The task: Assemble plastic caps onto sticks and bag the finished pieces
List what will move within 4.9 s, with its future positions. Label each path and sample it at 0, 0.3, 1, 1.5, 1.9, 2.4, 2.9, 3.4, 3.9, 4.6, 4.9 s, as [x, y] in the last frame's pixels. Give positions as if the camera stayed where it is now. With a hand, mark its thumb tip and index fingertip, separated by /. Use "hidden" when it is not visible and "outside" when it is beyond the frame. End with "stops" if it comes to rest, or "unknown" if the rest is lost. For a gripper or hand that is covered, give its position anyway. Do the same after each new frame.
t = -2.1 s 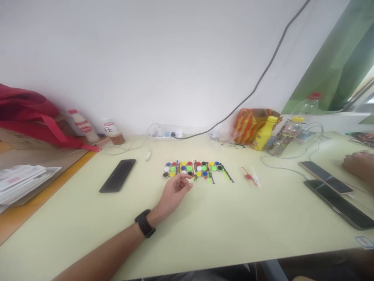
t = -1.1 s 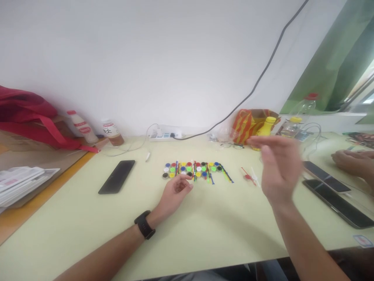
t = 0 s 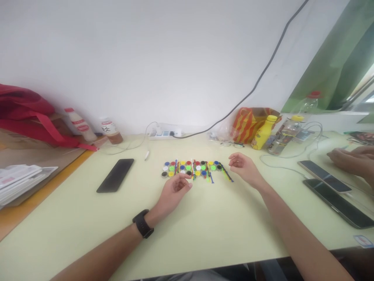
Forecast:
black plastic stick: [226, 170] [226, 170] [225, 168] [232, 158] [226, 165] [229, 171] [209, 196] [191, 192] [191, 192] [200, 195] [200, 190]
black plastic cap: [219, 167] [219, 167] [219, 167] [219, 167] [220, 167] [223, 174] [202, 204] [195, 190] [195, 189] [199, 191] [197, 187]
left hand: [192, 184]/[192, 180] [193, 184]/[192, 180] [193, 184]/[192, 181] [193, 185]/[192, 182] [193, 185]/[192, 182] [193, 186]/[192, 182] [203, 212]/[205, 203] [200, 196]/[202, 189] [196, 193]/[199, 189] [198, 196]/[201, 189] [196, 191]/[195, 186]
right hand: [230, 168]/[230, 161] [232, 169]/[228, 163] [229, 172]/[224, 169] [229, 162]/[230, 162] [228, 166]/[229, 167] [232, 172]/[231, 174] [215, 197]/[213, 199] [204, 192]/[199, 187] [204, 188]/[206, 192] [206, 181]/[204, 177] [210, 185]/[204, 171]

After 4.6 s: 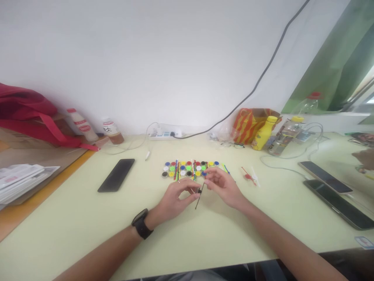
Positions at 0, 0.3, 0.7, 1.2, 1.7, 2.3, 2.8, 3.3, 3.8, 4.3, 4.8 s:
black plastic stick: [200, 195] [200, 190] [200, 190] [200, 188] [197, 182] [197, 186] [199, 188] [199, 192] [198, 190] [200, 191] [199, 187]
black plastic cap: [199, 191] [197, 187] [198, 187] [198, 189] [196, 184] [195, 183] [197, 187] stops
left hand: [199, 196]/[201, 190] [196, 191]/[195, 186] [196, 191]/[195, 186] [197, 192]/[196, 187] [195, 188]/[193, 184] [194, 187]/[192, 183] [197, 191]/[195, 186] stops
right hand: [207, 181]/[205, 177] [210, 185]/[204, 171] [209, 184]/[215, 196] [203, 189]/[202, 180] [209, 175]/[208, 183] [211, 175]/[221, 198] [200, 191]/[202, 186] [212, 179]/[212, 198] [202, 190]/[199, 176] [207, 183]/[215, 196] [205, 185]/[203, 175]

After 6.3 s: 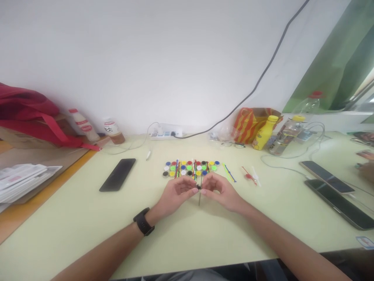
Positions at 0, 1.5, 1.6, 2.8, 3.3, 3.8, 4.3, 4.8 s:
black plastic stick: [200, 190] hidden hidden hidden hidden [241, 170] stops
black plastic cap: [199, 187] hidden hidden hidden hidden [242, 172] stops
green plastic stick: [228, 174] [226, 172] [225, 172] [220, 166] [223, 170] [203, 197] [190, 188] [193, 186]
green plastic cap: [213, 167] [213, 167] [213, 167] [213, 167] [218, 172] [196, 199] [195, 187] [197, 188]
left hand: [198, 191]/[196, 187] [199, 192]/[199, 189] [199, 192]/[199, 190] [198, 192]/[199, 190] [199, 192]/[199, 190] [203, 206]/[203, 200] [201, 193]/[202, 187] [201, 195]/[203, 187]
right hand: [201, 191]/[205, 188] [230, 171]/[229, 175] [230, 171]/[229, 176] [226, 167]/[223, 169] [228, 172]/[228, 176] [211, 196]/[213, 203] [205, 191]/[198, 190] [205, 191]/[198, 194]

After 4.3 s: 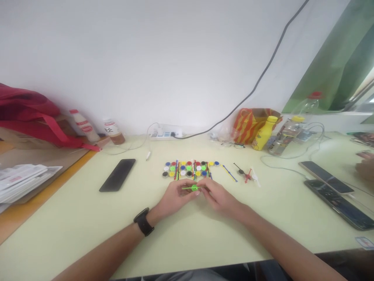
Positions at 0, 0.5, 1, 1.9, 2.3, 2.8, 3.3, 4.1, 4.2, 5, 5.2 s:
green plastic stick: [190, 188] [192, 187] [191, 190] [195, 193] [201, 192] [199, 190] [200, 189] [199, 186] [199, 187] [237, 171] [239, 173]
green plastic cap: [195, 187] [196, 188] [195, 186] [197, 190] [198, 185] [197, 185] [199, 186] [199, 187] [198, 187] [230, 174] [238, 171]
right hand: [205, 191]/[197, 190] [204, 191]/[198, 194] [203, 189]/[200, 188] [202, 187]/[202, 185] [208, 178]/[204, 174] [208, 180]/[216, 193] [204, 184]/[201, 177] [200, 192]/[202, 189] [200, 190]/[201, 190] [238, 169]/[238, 167] [239, 159]/[249, 167]

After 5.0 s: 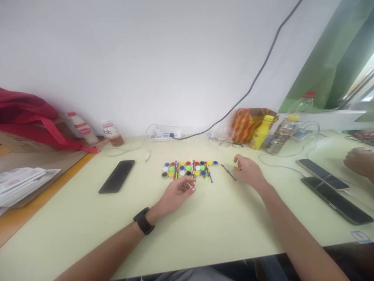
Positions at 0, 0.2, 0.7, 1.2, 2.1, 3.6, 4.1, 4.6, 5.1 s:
green plastic cap: [228, 173] [236, 169] stops
blue plastic stick: [228, 172] [228, 172] [228, 172] [228, 172] [228, 170] [221, 162] [223, 165] [224, 179] [206, 189]
blue plastic cap: [215, 163] [215, 163] [215, 163] [215, 163] [215, 163] [216, 162] [217, 166] [217, 185] [199, 193]
left hand: [196, 187]/[197, 183] [196, 188]/[197, 184] [196, 188]/[197, 185] [196, 189]/[197, 186] [192, 183]/[182, 190] [187, 207]/[200, 190] unknown
right hand: [237, 167]/[237, 166] [237, 157]/[247, 165] [236, 157]/[243, 166] [257, 153]/[248, 159] [230, 170]/[230, 173] [226, 163]/[222, 164] [229, 167]/[226, 168] [227, 177]/[226, 182] [214, 188]/[208, 191]

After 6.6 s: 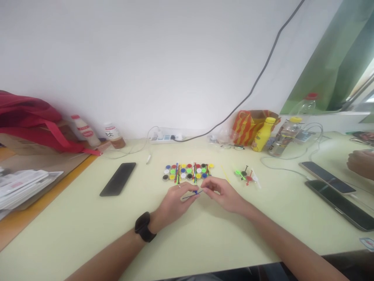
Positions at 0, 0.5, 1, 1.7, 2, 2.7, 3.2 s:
blue plastic stick: [192, 195] [199, 193] [201, 193] [199, 188] [199, 189] [199, 194] [201, 191]
left hand: [197, 195]/[201, 192] [199, 198]/[201, 195] [198, 193]/[196, 189] stops
right hand: [204, 189]/[203, 191] [204, 186]/[202, 187] [211, 184]/[205, 170] [203, 193]/[198, 183] [209, 181]/[204, 171] [203, 191]/[196, 182] [209, 182]/[217, 192]

